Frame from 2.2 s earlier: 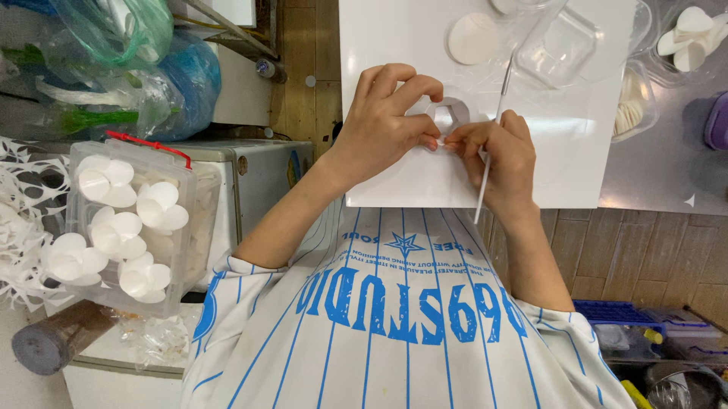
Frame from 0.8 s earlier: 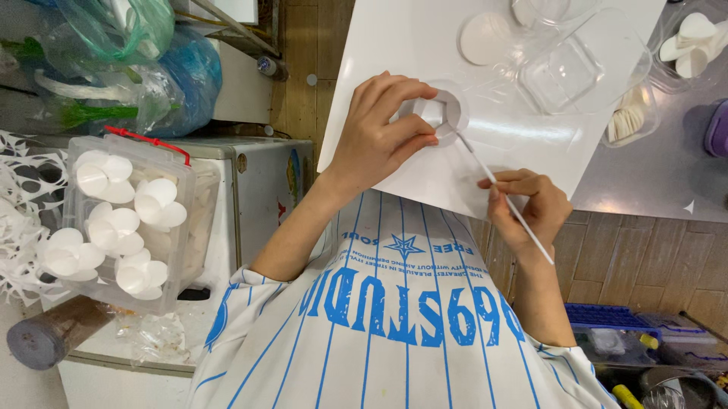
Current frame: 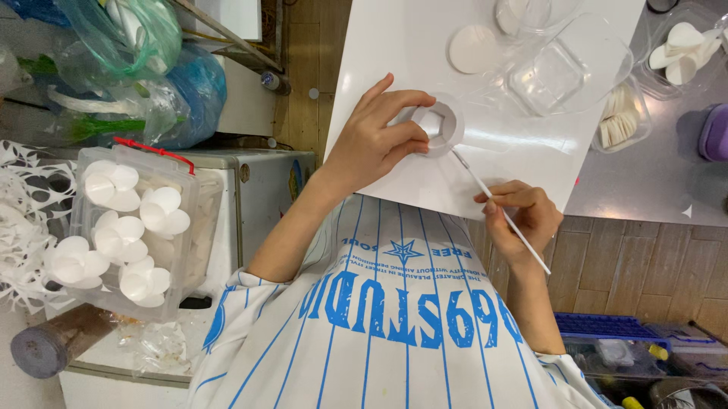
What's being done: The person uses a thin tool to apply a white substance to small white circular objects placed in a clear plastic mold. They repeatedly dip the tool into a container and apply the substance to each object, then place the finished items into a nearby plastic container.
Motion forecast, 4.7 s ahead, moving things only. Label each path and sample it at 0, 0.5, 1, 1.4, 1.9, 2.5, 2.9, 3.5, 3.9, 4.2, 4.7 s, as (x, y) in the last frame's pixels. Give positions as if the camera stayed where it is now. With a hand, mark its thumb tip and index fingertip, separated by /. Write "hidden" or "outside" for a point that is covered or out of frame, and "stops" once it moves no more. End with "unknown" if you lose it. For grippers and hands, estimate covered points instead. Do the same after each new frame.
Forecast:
thin white brush: (500, 210) (518, 198) (542, 181) (555, 171) (488, 149) (491, 144) (491, 145) (491, 144) (489, 145) (495, 144) (487, 133)
white paper disc: hidden (478, 57) (474, 102) (484, 168) (426, 148) (425, 148) (426, 150) (427, 151) (427, 152) (428, 155) (437, 144)
left hand: (428, 149)/(418, 141) (472, 88)/(474, 24) (478, 143)/(487, 70) (445, 161)/(437, 141) (416, 141)/(403, 146) (411, 140)/(398, 149) (414, 141)/(401, 150) (413, 145)/(399, 154) (413, 146)/(399, 156) (433, 149)/(425, 142) (436, 148)/(422, 138)
right hand: (486, 198)/(499, 202) (503, 195)/(513, 169) (519, 186)/(521, 170) (506, 151)/(535, 163) (446, 146)/(465, 151) (448, 133)/(472, 151) (446, 131)/(469, 151) (445, 133)/(467, 150) (443, 134)/(466, 151) (441, 138)/(460, 147) (444, 146)/(455, 143)

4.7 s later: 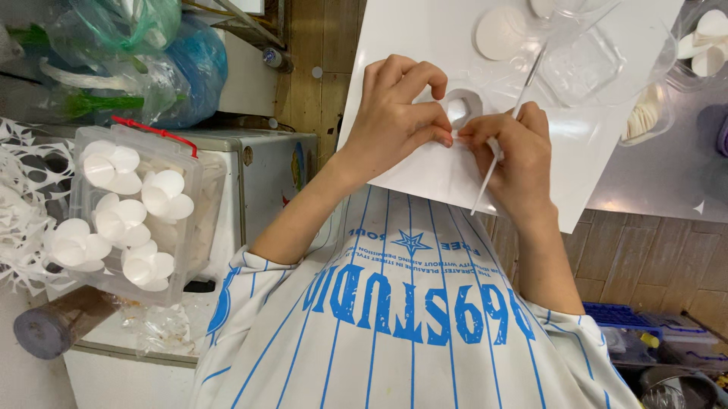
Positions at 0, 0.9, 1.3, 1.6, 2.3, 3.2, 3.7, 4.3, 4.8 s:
thin white brush: (508, 128) (535, 199) (522, 201) (543, 193) (569, 184) (495, 164) (508, 165) (513, 163) (519, 159)
white paper disc: hidden (496, 37) (496, 37) (496, 37) (507, 60) (430, 154) (442, 150) (445, 153) (448, 154)
left hand: (453, 142)/(438, 132) (450, 133)/(440, 124) (448, 134)/(442, 125) (473, 88)/(477, 37) (507, 99)/(528, 28) (426, 141)/(409, 144) (438, 135)/(415, 141) (440, 138)/(422, 143) (447, 148)/(440, 140)
right hand: (461, 141)/(473, 139) (515, 170)/(512, 158) (507, 172)/(503, 162) (532, 166)/(535, 156) (568, 182)/(546, 145) (452, 150)/(470, 144) (467, 142)/(499, 164) stops

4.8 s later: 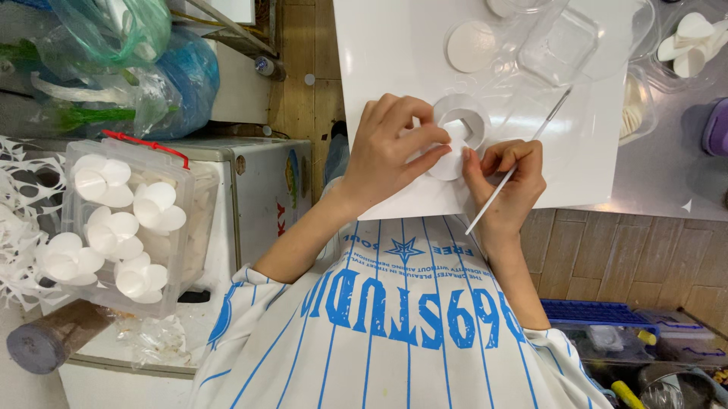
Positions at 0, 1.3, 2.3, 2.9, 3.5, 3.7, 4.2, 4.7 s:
thin white brush: (518, 161) (670, 51) (531, 203) (542, 192) (518, 164) (507, 160) (510, 159) (513, 159)
white paper disc: (472, 47) (472, 47) (472, 47) (488, 45) (459, 152) (447, 151) (449, 151) (451, 157)
left hand: (446, 152)/(439, 145) (446, 142)/(441, 137) (448, 135)/(446, 128) (486, 77)/(493, 17) (458, 152)/(461, 125) (435, 140)/(430, 122) (434, 139)/(423, 127) (452, 150)/(443, 147)
right hand: (466, 149)/(501, 167) (659, 37)/(634, 49) (513, 178)/(513, 168) (529, 168)/(536, 156) (476, 154)/(486, 146) (468, 144)/(494, 155) (471, 140)/(499, 158) (461, 156)/(480, 161)

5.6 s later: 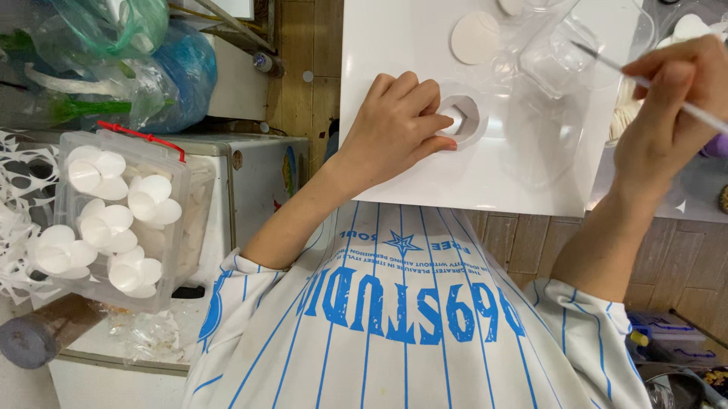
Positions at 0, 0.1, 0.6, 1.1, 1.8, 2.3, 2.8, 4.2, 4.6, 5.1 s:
thin white brush: (654, 87) (621, 135) (504, 141) (500, 133) (508, 165) (503, 156) (504, 150) (676, 55) (569, 181) (513, 192)
white cup-shaped paper flower: (456, 117) (455, 117) (457, 119) (450, 111) (451, 111) (451, 111) (451, 108) (454, 118) (447, 107) (447, 105)
white paper disc: (445, 143) (445, 143) (448, 140) (455, 136) (445, 164) (443, 152) (442, 147) hidden hidden hidden
left hand: (454, 150)/(444, 130) (455, 156)/(436, 136) (455, 151)/(441, 134) (440, 146)/(443, 145) (431, 158)/(423, 125) (433, 141)/(421, 116) (435, 132)/(417, 110) (446, 147)/(445, 127) (446, 134)/(433, 127) (444, 134)/(433, 127)
right hand: (679, 73)/(637, 81) (624, 128)/(592, 101) (477, 143)/(484, 140) (473, 137)/(479, 134) (464, 159)/(497, 166) (464, 142)/(490, 155) (465, 135)/(490, 150) (670, 44)/(637, 53) (539, 150)/(538, 142) (495, 175)/(489, 167)

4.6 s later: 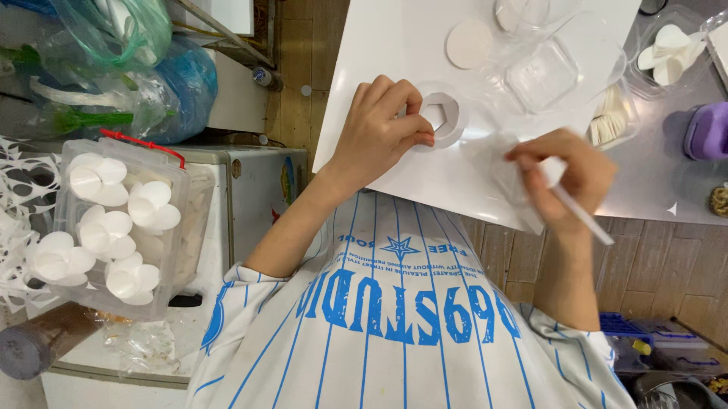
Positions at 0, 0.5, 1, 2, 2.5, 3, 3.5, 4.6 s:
thin white brush: (554, 187) (501, 199) (513, 201) (548, 192) (494, 144) (489, 145) (491, 142) (494, 141)
white cup-shaped paper flower: (437, 117) (436, 116) (437, 132) (441, 123) (427, 109) stops
white paper disc: (470, 43) (470, 43) (476, 53) (503, 157) (425, 149) stops
left hand: (435, 143)/(423, 136) (434, 143)/(423, 136) (469, 92)/(474, 18) (441, 154)/(434, 141) (421, 138)/(403, 146) (418, 143)/(401, 144) (416, 133)/(399, 141) (430, 143)/(421, 132)
right hand: (524, 158)/(524, 151) (483, 183)/(477, 175) (502, 182)/(505, 177) (514, 155)/(538, 169) (444, 144)/(477, 155) (446, 134)/(472, 151) (443, 131)/(472, 149) (438, 134)/(465, 143)

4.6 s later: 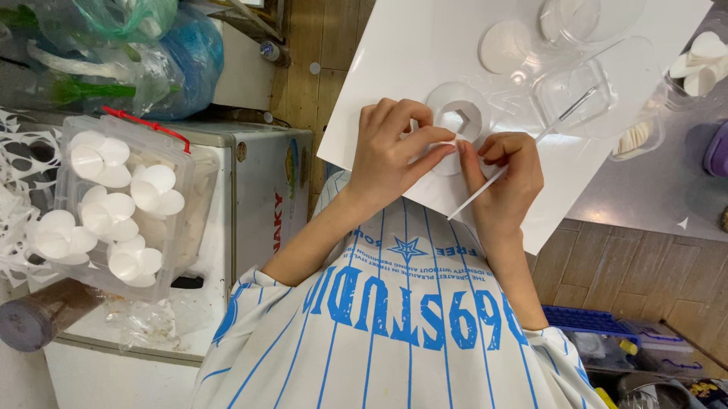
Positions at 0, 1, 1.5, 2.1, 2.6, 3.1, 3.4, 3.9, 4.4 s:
thin white brush: (521, 155) (703, 131) (560, 208) (504, 216) (525, 218) (585, 214) (572, 195) (546, 185) (519, 170)
white cup-shaped paper flower: (455, 116) (468, 124) (464, 117) (467, 121) (468, 134) (468, 134) (468, 134) (463, 124) (465, 123)
white paper disc: (505, 47) (505, 47) (505, 47) (505, 47) (511, 49) (511, 82) (512, 161) (479, 170) (453, 159)
left hand: (453, 151)/(445, 139) (459, 153)/(453, 135) (455, 142)/(454, 138) (461, 148)/(452, 140) (503, 89)/(522, 17) (509, 126)/(537, 48) (503, 194)/(513, 129) (446, 153)/(432, 147) (444, 145)/(430, 145)
right hand: (461, 141)/(489, 154) outside/(698, 111) (543, 186)/(547, 168) (496, 191)/(491, 175) (515, 190)/(514, 181) (576, 200)/(565, 174) (530, 167)/(552, 159) (501, 161)/(513, 159) (477, 148)/(502, 172)

